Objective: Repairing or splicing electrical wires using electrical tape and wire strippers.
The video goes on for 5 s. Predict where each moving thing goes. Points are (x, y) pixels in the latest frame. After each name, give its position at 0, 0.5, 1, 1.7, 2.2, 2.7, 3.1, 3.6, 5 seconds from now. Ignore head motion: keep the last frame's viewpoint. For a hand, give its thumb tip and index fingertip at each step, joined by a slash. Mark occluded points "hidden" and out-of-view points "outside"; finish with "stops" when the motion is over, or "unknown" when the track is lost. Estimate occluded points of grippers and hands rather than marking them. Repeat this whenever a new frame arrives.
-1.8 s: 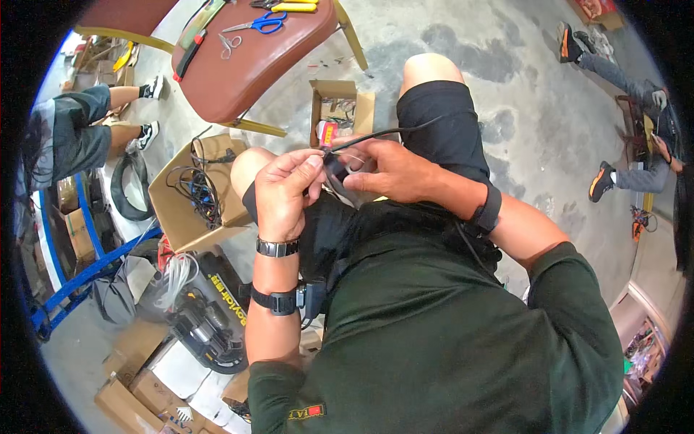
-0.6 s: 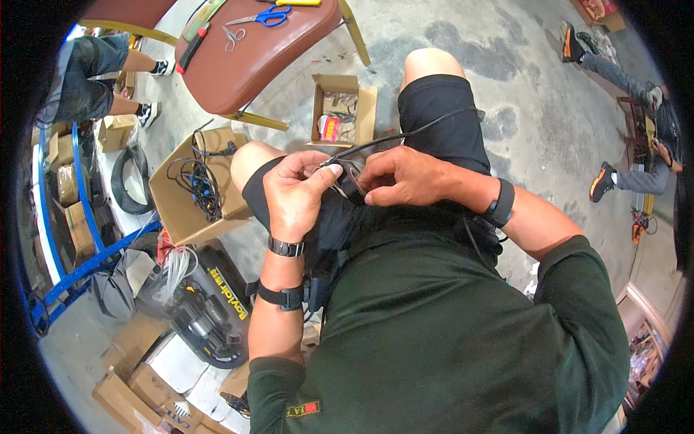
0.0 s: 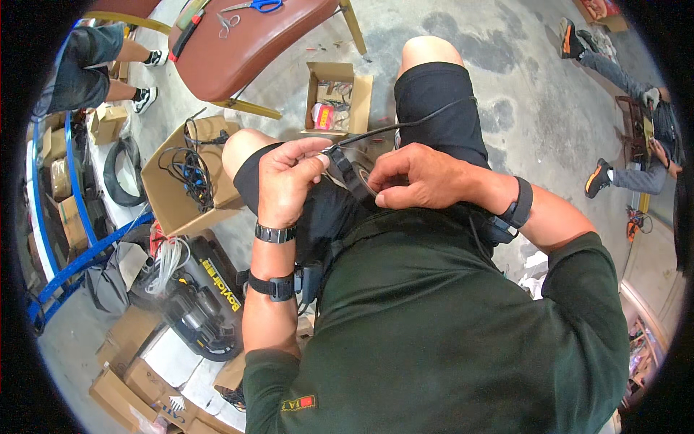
black electrical tape roll: (356, 181) (347, 181) (318, 137) (302, 106) (304, 101) (303, 102) (308, 101) (307, 100) (332, 136)
black electrical cable: (372, 132) (372, 132) (340, 165) (380, 139) (377, 139) (377, 139) (379, 140) (364, 137) (379, 142)
left hand: (324, 160)/(327, 144) (330, 157)/(331, 143) (341, 167)/(338, 165) (342, 171)/(336, 167) (338, 169)/(331, 156) (340, 167)/(337, 154) (341, 167)/(339, 151) (331, 164)/(319, 151) (342, 163)/(341, 153)
right hand: (383, 204)/(378, 196) (368, 214)/(370, 189) (327, 147)/(310, 117) (310, 123)/(292, 92) (306, 109)/(299, 89) (305, 113)/(299, 92) (311, 113)/(305, 91) (320, 125)/(295, 81) (325, 134)/(334, 129)

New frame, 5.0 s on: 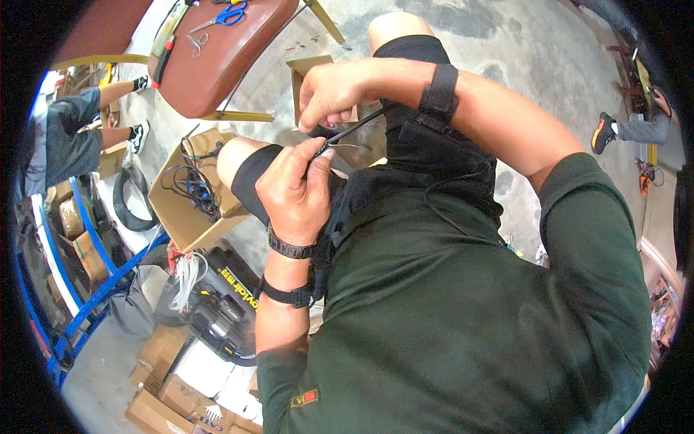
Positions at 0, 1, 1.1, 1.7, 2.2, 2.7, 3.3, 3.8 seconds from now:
black electrical tape roll: (314, 129) (340, 138) (338, 142) (335, 148) (357, 167) (366, 174) (349, 186) (353, 157)
black electrical cable: (356, 126) (360, 86) (357, 87) (361, 101) (358, 94) (364, 99) (366, 105) (320, 131)
left hand: (324, 154)/(321, 143) (319, 115)/(315, 111) (317, 117)/(315, 114) (309, 121)/(300, 109) (306, 116)/(305, 103) (315, 125)/(312, 109) (313, 131)/(313, 116) (325, 145)/(328, 131)
right hand: (306, 129)/(316, 122) (332, 120)/(313, 111) (329, 128)/(315, 126) (327, 148)/(345, 155) (340, 153)/(324, 152) (347, 151)/(327, 157) (347, 164)/(320, 164) (343, 112)/(322, 144)

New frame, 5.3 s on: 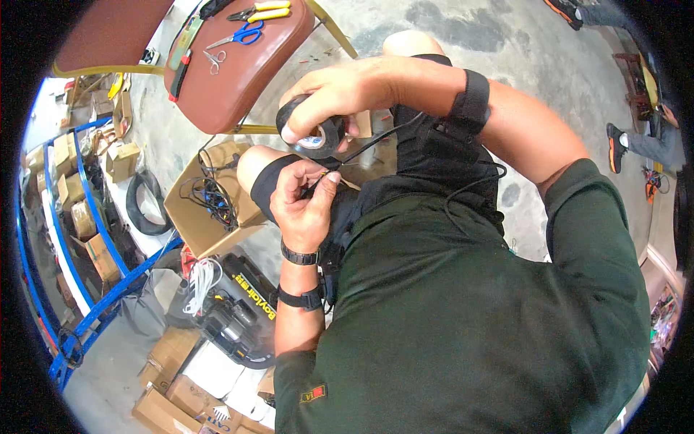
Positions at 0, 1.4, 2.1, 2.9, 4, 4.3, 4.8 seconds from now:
black electrical tape roll: (311, 128) hidden hidden (348, 166) (351, 151) (354, 152) (346, 141)
black electrical cable: (367, 146) (360, 148) (363, 144) (365, 118) (351, 103) (351, 104) (330, 128)
left hand: (334, 176)/(322, 171) (338, 165)/(332, 159) (337, 159)/(335, 151) (336, 138)/(335, 131) (310, 129)/(313, 123) (315, 126)/(313, 120) (317, 129)/(317, 123)
right hand: (290, 143)/(303, 142) (275, 165)/(320, 172) (313, 166)/(322, 159) (345, 152)/(320, 124) (362, 165)/(341, 125) (374, 159)/(340, 137) (353, 139)/(331, 116)

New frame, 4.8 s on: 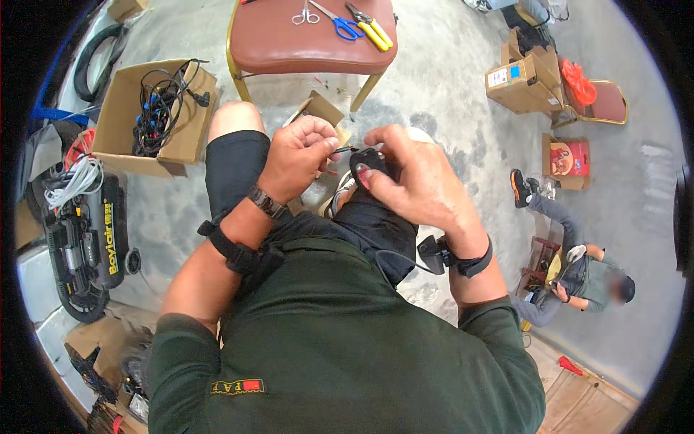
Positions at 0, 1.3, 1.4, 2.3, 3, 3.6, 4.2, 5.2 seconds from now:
black electrical tape roll: (370, 170) (386, 178) (387, 171) (376, 137) (360, 136) (343, 187) (336, 162) (317, 196)
black electrical cable: (345, 150) (350, 162) (354, 163) (386, 169) (387, 176) (376, 171) (374, 165) (361, 171)
left hand: (336, 142)/(338, 138) (339, 145)/(343, 147) (342, 154)/(344, 149) (358, 180)/(356, 170) (358, 178)/(361, 165) (344, 173)/(341, 162) (335, 160)/(333, 153) (313, 176)/(326, 147)
right hand: (376, 173)/(376, 146) (394, 175)/(389, 153) (392, 163)/(390, 142) (357, 113)/(363, 112) (335, 121)/(341, 121) (326, 102)/(331, 101) (335, 175)/(347, 130) (316, 175)/(310, 172)

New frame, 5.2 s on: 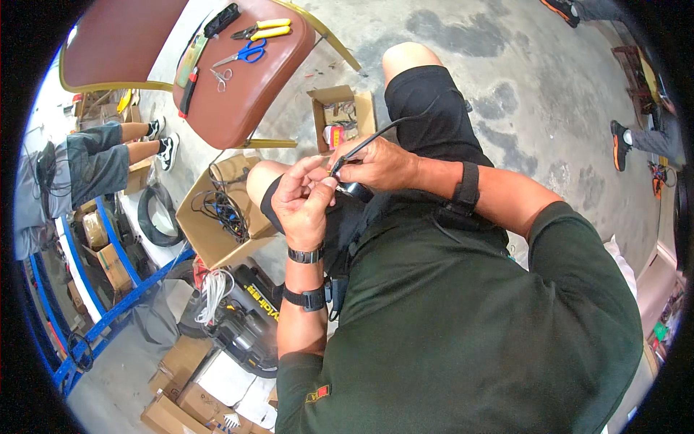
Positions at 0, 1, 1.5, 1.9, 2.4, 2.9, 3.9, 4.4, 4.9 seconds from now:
black electrical tape roll: (354, 190) (382, 203) (378, 184) (388, 195) (387, 190) (381, 191) (371, 142) (353, 131) (355, 135)
black electrical cable: (369, 140) (386, 143) (382, 138) (393, 149) (393, 146) (366, 168) (370, 167) (373, 157) (372, 161)
left hand: (331, 183)/(317, 156) (351, 178)/(354, 170) (346, 170)/(345, 153) (348, 164)/(349, 159) (338, 159)/(344, 156) (359, 177)/(364, 166) (365, 181)/(364, 170) (366, 177)/(361, 173) (361, 182)/(354, 175)
right hand: (338, 177)/(333, 177) (359, 184)/(354, 191) (371, 211)/(358, 179) (385, 218)/(373, 174) (400, 209)/(386, 174) (391, 202)/(368, 173) (373, 143)/(357, 110) (357, 136)/(337, 103) (343, 129)/(338, 116)

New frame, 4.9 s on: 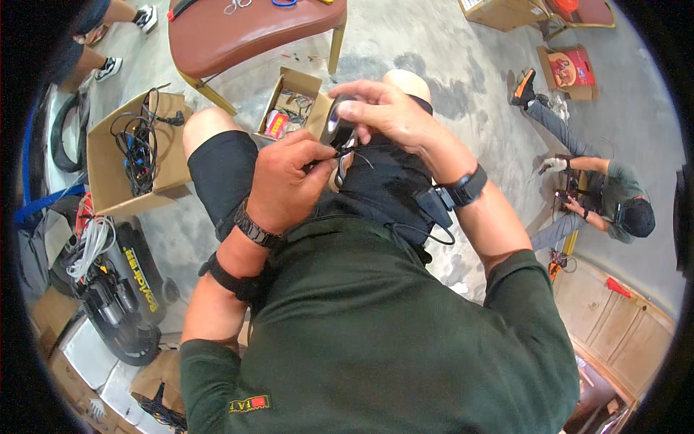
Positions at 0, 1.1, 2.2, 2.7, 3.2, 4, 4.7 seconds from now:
black electrical tape roll: (340, 120) (322, 161) (322, 174) (326, 176) (334, 186) (333, 156) (324, 143)
black electrical cable: (352, 150) (315, 146) (325, 150) (307, 157) (307, 165) (345, 142) (332, 148)
left hand: (330, 165)/(328, 155) (314, 157)/(313, 148) (312, 163)/(312, 155) (308, 165)/(309, 160) (308, 165)/(309, 162) (300, 156)/(301, 141) (303, 160)/(305, 145)
right hand: (339, 108)/(331, 96) (336, 151)/(333, 149) (322, 163)/(322, 147) (321, 161)/(324, 152) (320, 170)/(323, 163) (369, 152)/(362, 134) (346, 156)/(354, 146)

